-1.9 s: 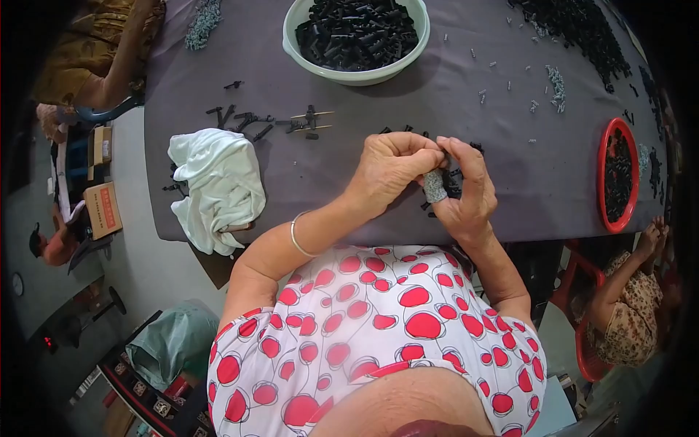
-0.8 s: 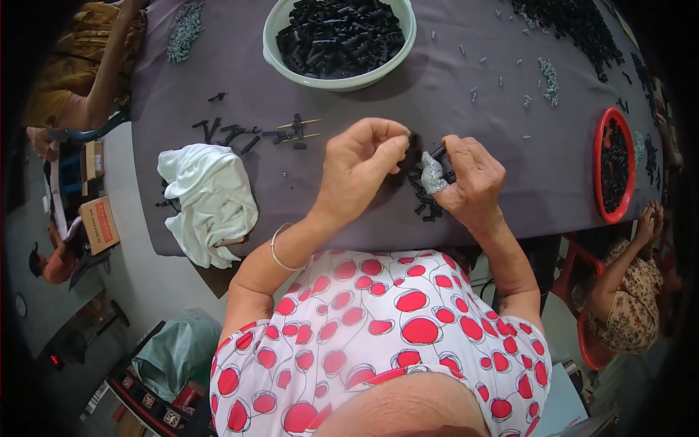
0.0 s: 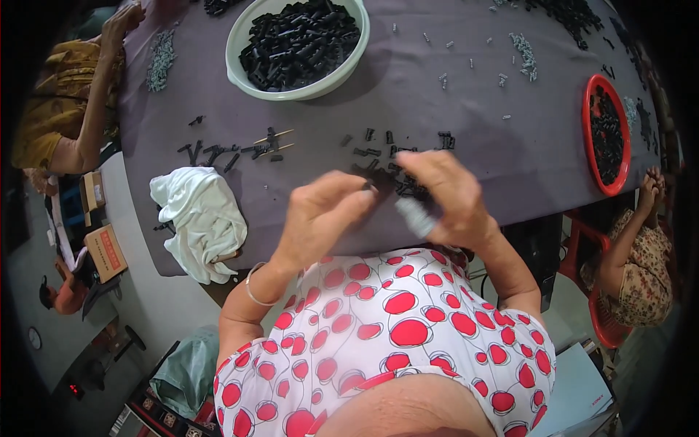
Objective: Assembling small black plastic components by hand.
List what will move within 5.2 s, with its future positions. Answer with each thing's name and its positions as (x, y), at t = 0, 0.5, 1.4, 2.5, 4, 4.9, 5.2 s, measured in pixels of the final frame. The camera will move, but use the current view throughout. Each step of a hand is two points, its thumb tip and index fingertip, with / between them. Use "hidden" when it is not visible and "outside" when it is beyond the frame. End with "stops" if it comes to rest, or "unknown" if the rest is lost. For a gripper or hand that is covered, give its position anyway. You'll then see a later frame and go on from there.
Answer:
small black plastic component: (371, 187) (277, 51) hidden hidden hidden hidden hidden
small black plastic insert: hidden hidden (373, 150) (388, 135) (407, 160) (428, 236) (428, 233)
left hand: (366, 200)/(371, 192) (280, 62)/(272, 42) (364, 156)/(366, 146) (380, 142)/(380, 133) (398, 167)/(399, 155) (418, 236)/(424, 234) (422, 235)/(425, 233)
right hand: (408, 201)/(404, 158) (439, 162)/(432, 143) (447, 153)/(443, 139) (472, 116)/(461, 96) (427, 173)/(422, 155) (433, 162)/(426, 146) (416, 139)/(396, 132)

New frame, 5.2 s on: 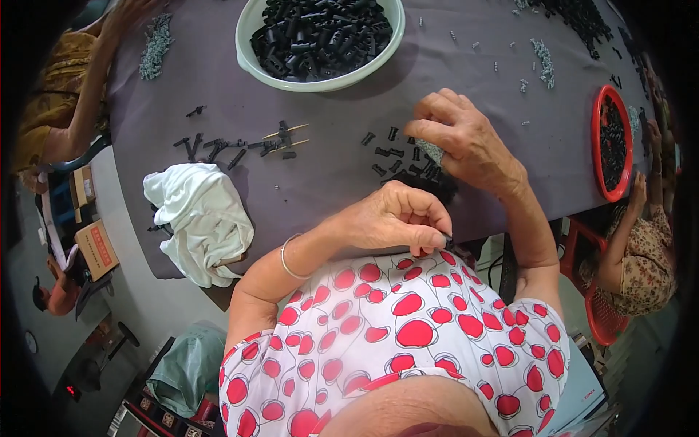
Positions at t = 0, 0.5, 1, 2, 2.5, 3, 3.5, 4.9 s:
small black plastic insert: (448, 238) (446, 226) (424, 159) (419, 155) (410, 151) (404, 142) (421, 154) (419, 157)
small black plastic sleeve: hidden hidden (445, 130) (429, 152) (421, 150) (415, 139) (425, 151) (424, 155)
left hand: (442, 241)/(443, 237) (438, 228)/(442, 226) (413, 163)/(418, 157) (418, 166)/(416, 154) (410, 158)/(408, 149) (402, 149)/(401, 142) (405, 150)/(422, 150) (407, 161)/(416, 158)
right hand: (435, 139)/(415, 132) (422, 149)/(423, 145) (451, 146)/(445, 129) (442, 169)/(442, 146) (433, 165)/(434, 146) (427, 162)/(423, 136) (425, 175)/(434, 138) (427, 183)/(430, 151)

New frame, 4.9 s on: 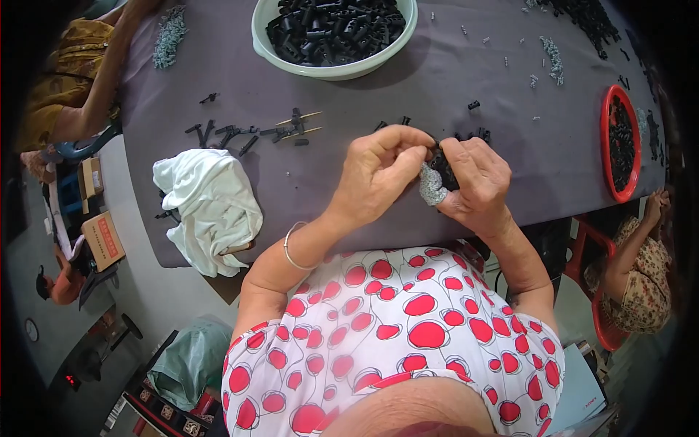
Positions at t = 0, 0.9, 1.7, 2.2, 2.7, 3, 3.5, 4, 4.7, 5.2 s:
small black plastic insert: (431, 147) (439, 183) hidden hidden hidden hidden hidden hidden hidden hidden
small black plastic sleeve: (436, 146) (441, 183) hidden hidden hidden hidden hidden hidden hidden hidden
left hand: (419, 151)/(428, 149) (433, 196)/(430, 188) (365, 150)/(369, 140) (378, 179)/(383, 168) (368, 134)/(370, 124) (379, 156)/(382, 146) (418, 174)/(429, 164) (398, 142)/(402, 133) (422, 139)/(423, 131) (416, 149)/(418, 142)
right hand: (438, 175)/(442, 142) (452, 202)/(455, 170) (505, 141)/(502, 122) (480, 154)/(475, 133) (489, 160)/(491, 142) (488, 158)/(490, 143) (481, 158)/(484, 144) (482, 159)/(487, 144) (478, 157)/(480, 142) (505, 138)/(517, 123)

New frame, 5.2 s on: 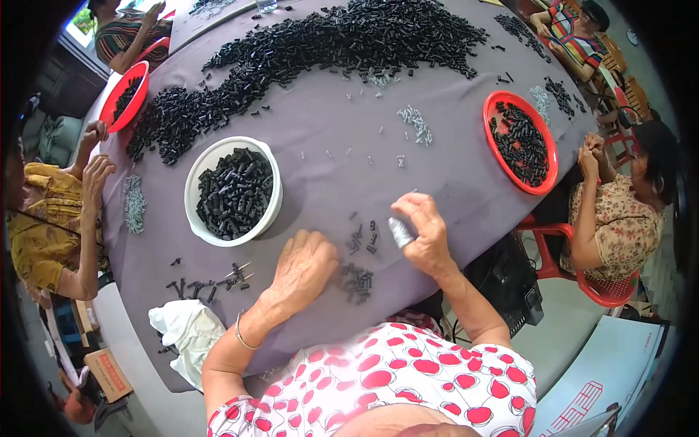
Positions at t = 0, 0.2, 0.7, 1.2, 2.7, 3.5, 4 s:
bunch of black plastic sleeves: hidden hidden hidden (348, 64) (327, 107) (330, 118) (328, 125)
left hand: (329, 265)/(329, 259) (326, 266)/(326, 261) (333, 256)/(331, 248) (344, 260)/(341, 252) stops
right hand: (397, 222)/(396, 207) (400, 218)/(398, 203) (374, 88)/(379, 71) (332, 84)/(334, 66) (282, 107)/(284, 79) (303, 123)/(308, 89) (304, 139)/(298, 107)

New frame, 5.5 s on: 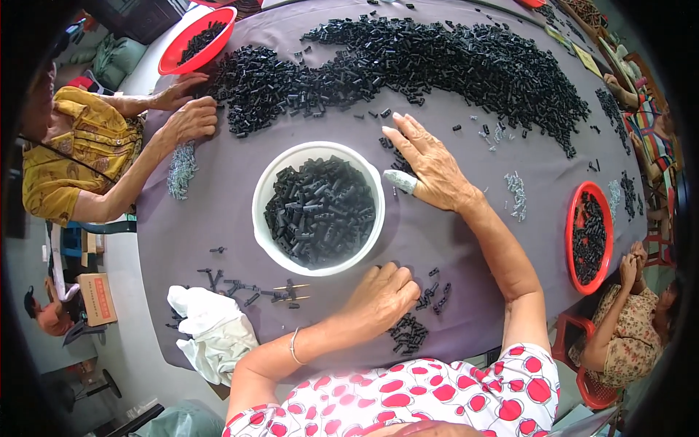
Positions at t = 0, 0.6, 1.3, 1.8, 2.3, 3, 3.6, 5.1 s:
bunch of black plastic sleeves: (410, 162) (413, 171) (415, 228) (436, 274) (437, 278) (428, 281) stops
left hand: (409, 301)/(408, 299) (409, 302)/(408, 298) (407, 298)/(409, 293) (397, 313)/(398, 310) (396, 311)/(397, 308) (376, 312)/(375, 308) (342, 289)/(344, 285) (400, 320)/(400, 310)
right hand: (386, 173)/(389, 128) (365, 173)/(356, 125) (390, 224)/(384, 210) (414, 286)/(403, 262) (425, 298)/(424, 262) (422, 282)/(430, 241) (481, 252)/(477, 234) (423, 319)/(422, 312)

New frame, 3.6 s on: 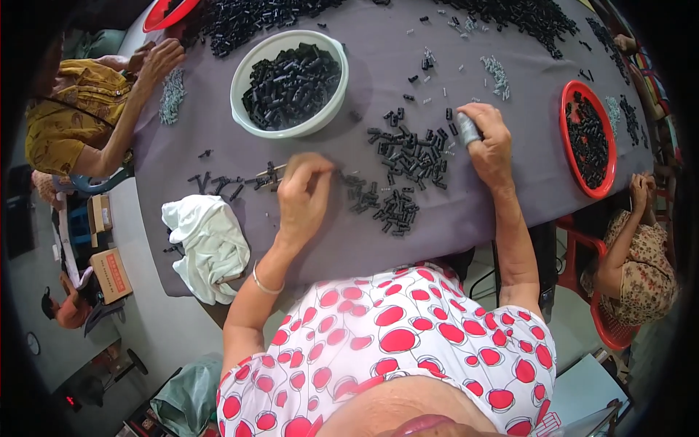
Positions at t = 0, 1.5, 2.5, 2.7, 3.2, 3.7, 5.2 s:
small black plastic insert: hidden (392, 186) (397, 195) (404, 192) (414, 179) (406, 204) (407, 203)
left hand: (325, 172)/(326, 166) (385, 193)/(384, 184) (388, 199)/(390, 194) (394, 197)/(396, 191) (405, 183)/(410, 176) (394, 194)/(406, 199) (397, 208)/(402, 198)
right hand: (467, 130)/(459, 110) (409, 191)/(405, 178) (473, 163)/(471, 150) (466, 146)/(462, 130) (445, 174)/(449, 161) (425, 215)/(425, 188) (449, 198)/(443, 187)

